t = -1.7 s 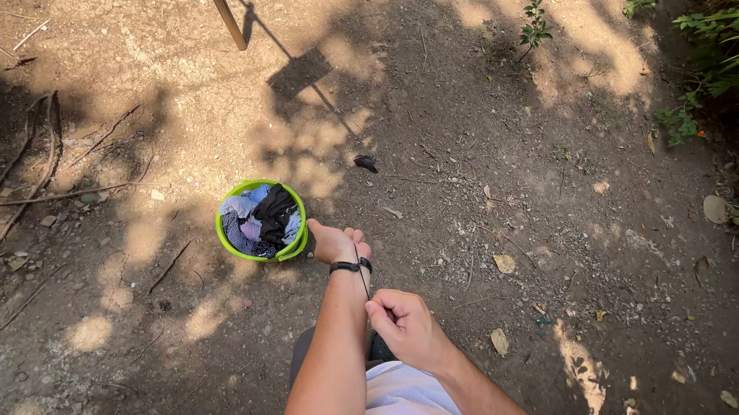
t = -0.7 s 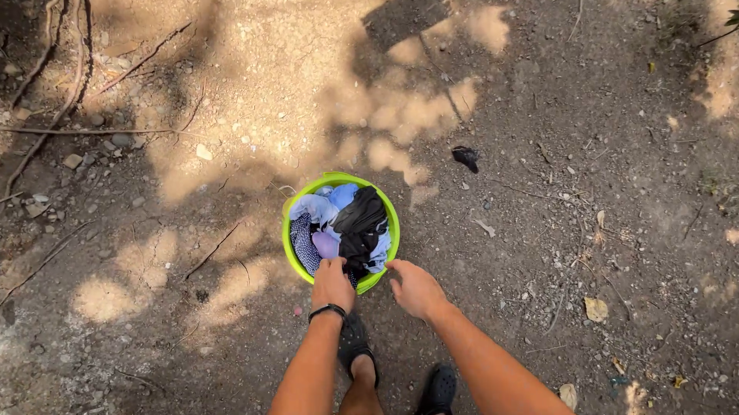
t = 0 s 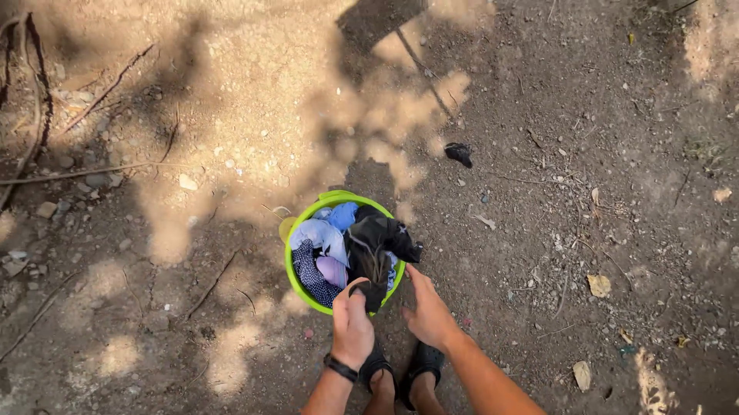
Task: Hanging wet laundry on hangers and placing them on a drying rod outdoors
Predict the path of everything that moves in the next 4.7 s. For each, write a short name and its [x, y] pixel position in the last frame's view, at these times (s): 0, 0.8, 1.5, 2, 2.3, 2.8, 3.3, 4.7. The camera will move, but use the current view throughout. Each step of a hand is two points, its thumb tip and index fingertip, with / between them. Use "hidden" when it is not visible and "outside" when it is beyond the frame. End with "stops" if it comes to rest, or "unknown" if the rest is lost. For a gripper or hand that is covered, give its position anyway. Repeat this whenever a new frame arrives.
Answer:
black T-shirt with grey trim: [374, 251] hidden hidden outside outside hidden outside hidden
right hand: [402, 311]/[408, 265] outside outside outside outside outside outside unknown

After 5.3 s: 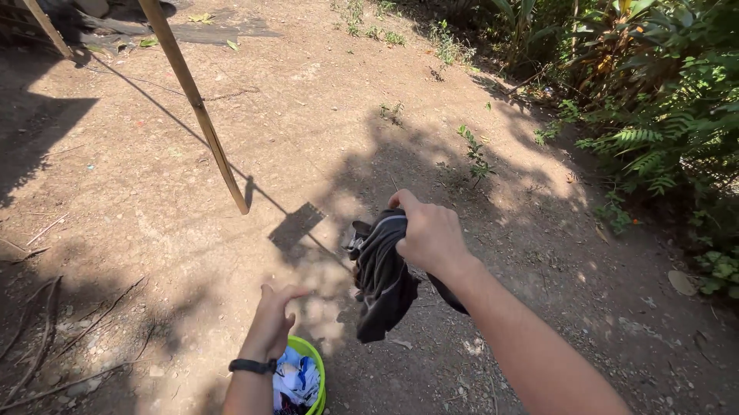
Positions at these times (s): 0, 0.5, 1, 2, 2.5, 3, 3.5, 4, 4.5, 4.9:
black T-shirt with grey trim: [387, 277] [404, 250] [391, 277] [367, 313] [384, 337] [374, 305] [367, 282] [370, 295] [347, 264] [316, 228]
left hand: [309, 289]/[276, 279] [465, 273]/[435, 225] [360, 235]/[369, 211] [312, 324]/[329, 308] [413, 322]/[421, 324] [400, 310]/[395, 318] [350, 285]/[363, 298] [333, 263]/[362, 266] [286, 220]/[301, 218] [264, 192]/[284, 175]
right hand: [412, 239]/[395, 210] [416, 200]/[412, 176] [424, 280]/[428, 248] [419, 277]/[379, 261] unknown

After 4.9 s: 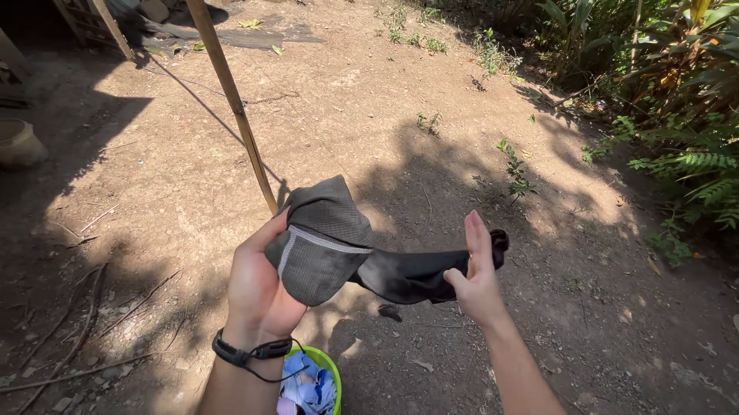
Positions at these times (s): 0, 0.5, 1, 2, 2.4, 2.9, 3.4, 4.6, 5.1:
black T-shirt with grey trim: [346, 254] [352, 281] [379, 290] [376, 233] [320, 207] [261, 296] [342, 240] [304, 239] [294, 218]
left hand: [295, 215]/[317, 198] [355, 230]/[382, 232] unknown
right hand: [450, 277]/[467, 218] [376, 319]/[372, 319] [397, 264]/[382, 263] [402, 204]/[415, 159] [418, 205]/[405, 203] [387, 241]/[368, 263] [334, 239]/[345, 216] [337, 221]/[340, 218] [380, 150]/[364, 159]

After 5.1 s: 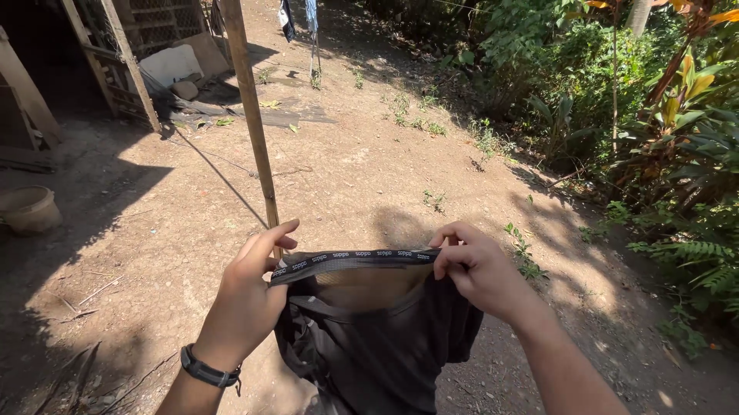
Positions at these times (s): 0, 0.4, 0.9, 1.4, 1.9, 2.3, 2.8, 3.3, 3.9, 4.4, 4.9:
black T-shirt with grey trim: [375, 340] [405, 311] [405, 241] [344, 150] [300, 153] [292, 145] [288, 185] [318, 244] [358, 317] [352, 319] [357, 306]
maroon plastic hanger: hidden outside outside outside outside outside outside [532, 133] [452, 252] [475, 263] [445, 224]
left hand: [274, 282]/[297, 227] [306, 260]/[327, 244] [333, 213]/[351, 211] [319, 131]/[327, 134] [281, 158]/[281, 155] [266, 146]/[269, 143] [281, 195]/[257, 191] [308, 212]/[313, 215] [364, 238]/[375, 243] [321, 210]/[339, 208] [391, 208]/[405, 209]
right hand: [453, 269]/[440, 279] [497, 229]/[475, 214] [484, 209]/[473, 204] outside/[336, 19] outside outside outside [565, 222]/[546, 224] [518, 298]/[507, 302] [570, 335]/[556, 326] [513, 274]/[502, 276]

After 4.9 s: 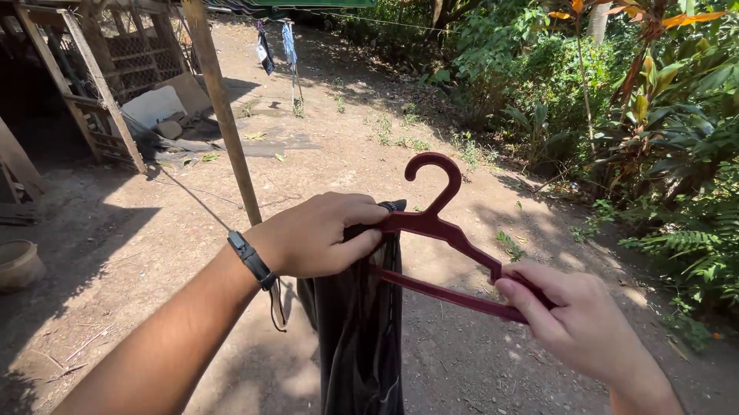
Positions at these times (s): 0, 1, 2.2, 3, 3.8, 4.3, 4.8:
black T-shirt with grey trim: [356, 334] [318, 368] outside outside outside stops
maroon plastic hanger: [433, 244] [325, 271] [649, 204] hidden hidden hidden hidden
left hand: [379, 234]/[394, 233] [275, 267]/[276, 269] [479, 197]/[442, 221] outside outside outside outside
right hand: [505, 287]/[496, 290] [462, 329]/[471, 322] outside unknown

